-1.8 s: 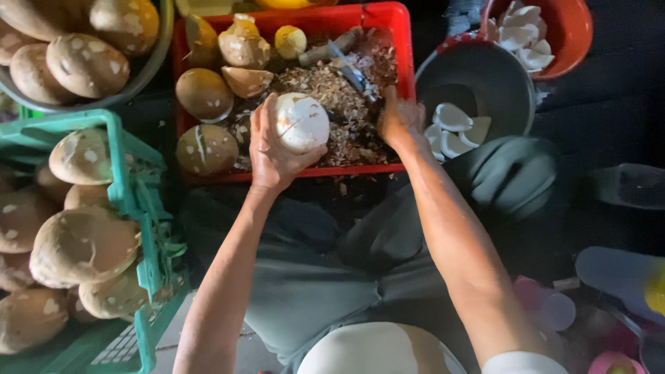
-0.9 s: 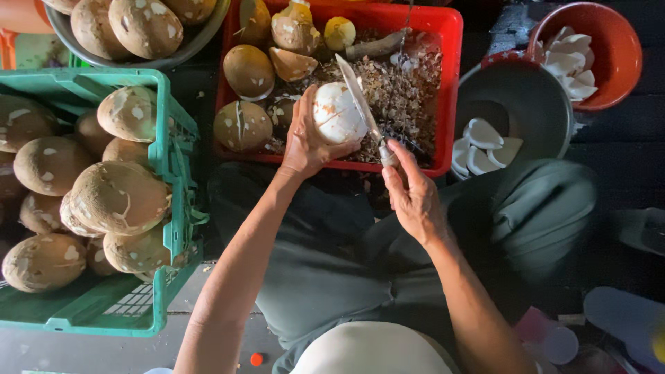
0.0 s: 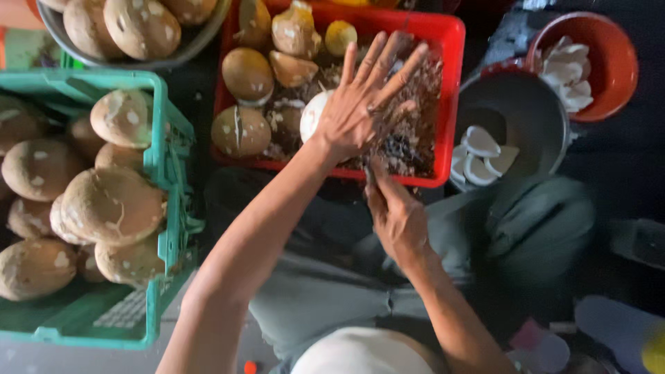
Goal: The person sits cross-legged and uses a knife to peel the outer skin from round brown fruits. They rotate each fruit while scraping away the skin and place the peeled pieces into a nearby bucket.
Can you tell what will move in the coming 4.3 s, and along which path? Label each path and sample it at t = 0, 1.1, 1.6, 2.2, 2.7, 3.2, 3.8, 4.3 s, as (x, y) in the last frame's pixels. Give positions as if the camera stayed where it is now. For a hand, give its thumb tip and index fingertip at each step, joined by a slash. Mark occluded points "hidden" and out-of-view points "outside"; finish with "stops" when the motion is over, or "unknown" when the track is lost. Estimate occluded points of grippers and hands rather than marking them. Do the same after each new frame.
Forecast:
white peeled coconut: (320, 117) (316, 127) (300, 113) (292, 107) (263, 111) (244, 93) (225, 84) (225, 84)
white coconut half: hidden hidden hidden hidden (322, 86) (314, 86) (274, 144) (328, 72)
large knife with wooden handle: (371, 171) (341, 166) (362, 151) hidden hidden hidden (256, 71) (256, 71)
left hand: (417, 90)/(421, 29) (339, 131)/(299, 107) (286, 100)/(276, 86) (295, 108)/(286, 88) (249, 99)/(249, 81) (254, 91)/(222, 67) (257, 125)/(255, 123) (183, 86)/(190, 84)
right hand: (371, 184)/(377, 155) (352, 184)/(354, 165) (394, 187)/(387, 168) (296, 119)/(286, 74) (326, 68)/(320, 52) (320, 70)/(319, 55) (271, 126)/(275, 117) (317, 46)/(319, 59)

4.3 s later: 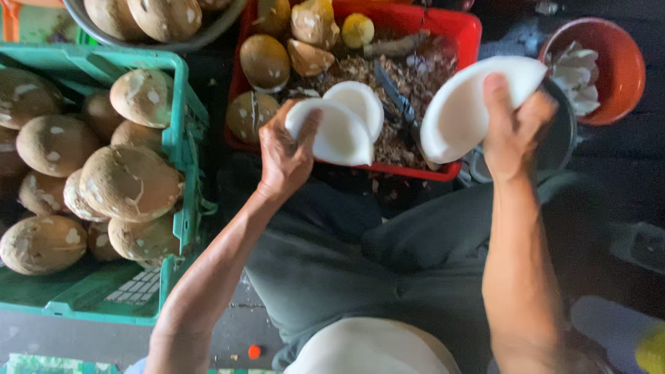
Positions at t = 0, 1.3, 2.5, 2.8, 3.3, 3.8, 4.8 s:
white peeled coconut: (355, 109) (324, 119) (369, 208) (390, 187) (639, 30) (570, 14) (570, 14)
white coconut half: (478, 106) (586, 72) (586, 72) (586, 72) hidden hidden hidden
round brown coconut: (265, 61) (265, 61) (265, 61) (265, 61) (265, 61) (265, 61) (167, 27)
left hand: (318, 116)/(318, 113) (301, 114)/(301, 112) (289, 177)/(296, 159) (361, 194)/(376, 176) (222, 118)/(182, 68) (221, 121)/(176, 74) (205, 55)/(146, 2)
right hand: (485, 80)/(472, 92) (554, 94)/(540, 87) (373, 189)/(360, 178) (399, 178)/(401, 140) (662, 22)/outside (433, 110)/(422, 83) (368, 136)/(368, 112)

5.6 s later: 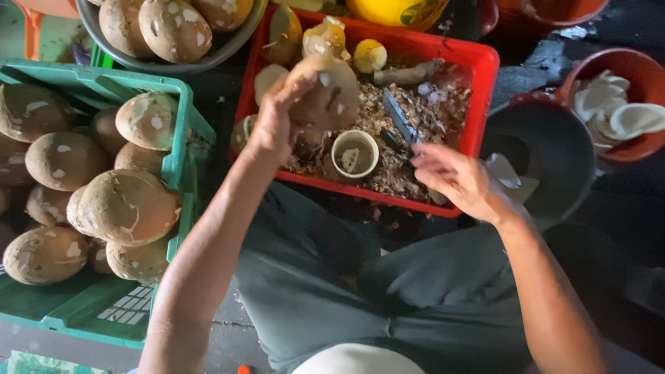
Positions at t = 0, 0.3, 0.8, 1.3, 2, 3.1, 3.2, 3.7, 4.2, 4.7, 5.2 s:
large knife with wooden handle: (405, 129) (405, 129) (405, 129) (405, 129) (422, 140) (478, 49) (476, 46) (457, 86) stops
round brown coconut: (323, 93) (372, 146) (380, 154) (371, 157) (368, 151) (362, 158) (362, 153) (362, 148) (353, 152) stops
left hand: (307, 80)/(307, 67) (345, 123)/(365, 119) (390, 191)/(370, 119) (386, 184)/(363, 118) (389, 177)/(354, 116) (374, 190)/(349, 126) (374, 188)/(349, 124) (378, 180)/(347, 113) (370, 183)/(337, 109) (372, 183)/(334, 113) (380, 178)/(342, 115)
right hand: (420, 178)/(414, 149) (384, 170)/(395, 121) (396, 170)/(401, 132) (383, 171)/(385, 137) (425, 166)/(453, 150) (473, 64)/(491, 49) (469, 78)/(489, 56) (416, 168)/(437, 150) (417, 164)/(436, 130) (400, 152)/(397, 155) (380, 136)/(380, 134)

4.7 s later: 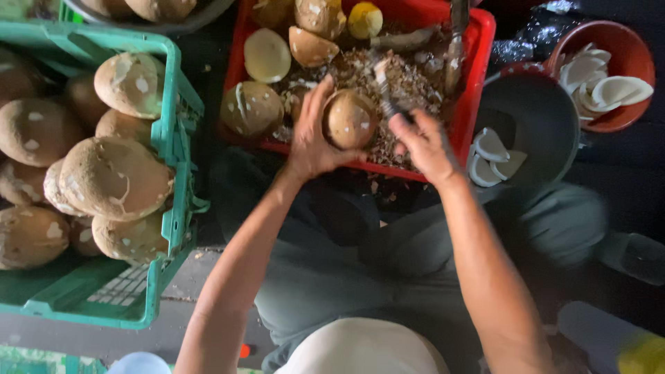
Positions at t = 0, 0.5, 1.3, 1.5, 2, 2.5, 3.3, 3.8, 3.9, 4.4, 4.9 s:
small curved knife: (391, 104) (387, 102) (374, 108) (373, 93) (387, 104) (391, 99) (357, 99) (366, 97) (343, 116) (383, 87) (401, 77)
round brown coconut: (350, 119) (350, 116) (346, 125) (348, 108) (354, 114) (357, 122) (358, 125) (356, 123) (352, 120) (356, 118) (300, 72)
left hand: (367, 151)/(328, 78) (375, 146)/(336, 80) (371, 140)/(337, 88) (374, 139)/(339, 85) (370, 136)/(337, 88) (376, 151)/(331, 79) (377, 139)/(348, 89) (373, 136)/(340, 82) (375, 136)/(345, 82) (376, 150)/(336, 84) (322, 93)/(285, 33)
right hand: (395, 119)/(391, 123) (376, 102)/(374, 101) (358, 102)/(359, 106) (360, 101)/(359, 101) (366, 102)/(361, 100) (388, 98)/(383, 94) (348, 109)/(351, 107) (354, 106)/(358, 107) (356, 112)/(357, 109) (383, 94)/(376, 91) (403, 90)/(397, 83)

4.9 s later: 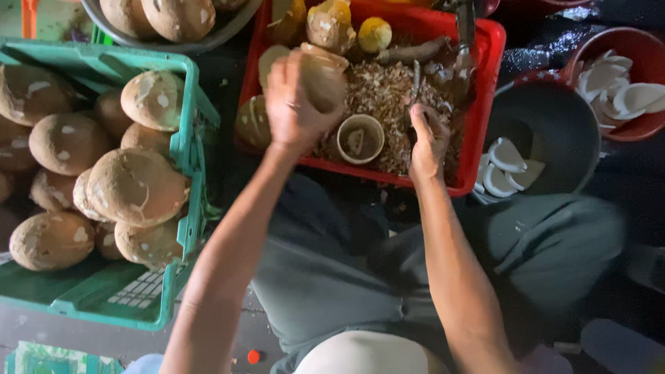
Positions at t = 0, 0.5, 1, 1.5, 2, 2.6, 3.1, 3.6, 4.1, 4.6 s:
large knife with wooden handle: (465, 36) (465, 36) (465, 36) (465, 36) (465, 36) (465, 36) (465, 36) (465, 36) (467, 13) (467, 32)
small curved knife: (415, 91) (425, 79) (402, 75) (417, 77) (388, 101) (392, 102) (377, 102) (415, 132) (413, 138) (413, 138)
round brown coconut: (315, 87) (276, 61) stops
brown coconut with open top: (330, 26) (330, 26) (349, 18) (374, 54) (359, 135) (365, 129) (370, 129) (373, 131) (373, 125) (370, 124)
left hand: (337, 106)/(302, 50) (341, 51)/outside (365, 40)/outside (372, 82)/(353, 44) (348, 116)/(337, 123) (376, 160)/(363, 94) (384, 152)/(366, 96) (381, 163)/(368, 86) (387, 158)/(359, 89) (388, 155)/(357, 95)
right hand: (417, 104)/(411, 96) (424, 102)/(411, 96) (401, 101)/(393, 96) (414, 99)/(411, 91) (385, 114)/(381, 109) (392, 107)/(387, 108) (376, 106)/(376, 104) (403, 126)/(411, 123) (433, 41)/(433, 30) (457, 59)/(484, 40)

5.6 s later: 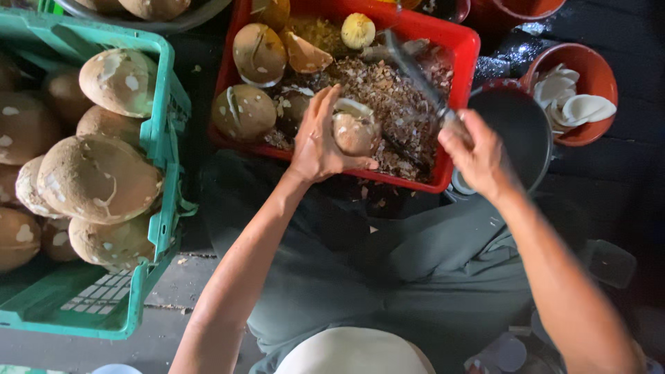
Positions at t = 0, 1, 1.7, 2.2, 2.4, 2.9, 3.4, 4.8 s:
large knife with wooden handle: (428, 88) (369, 135) (378, 126) (424, 105) (412, 91) (366, 129) (400, 93) (367, 131)
left hand: (371, 163)/(334, 88) (371, 158)/(342, 92) (377, 148)/(342, 90) (381, 143)/(340, 93) (375, 146)/(332, 94) (374, 148)/(335, 94) (372, 155)/(328, 86) (374, 151)/(341, 107)
right hand: (441, 136)/(449, 121) (399, 150)/(408, 139) (401, 142)/(416, 135) (423, 120)/(429, 123) (430, 122)/(436, 131) (392, 148)/(409, 147) (426, 126)/(423, 137) (390, 156)/(401, 155)

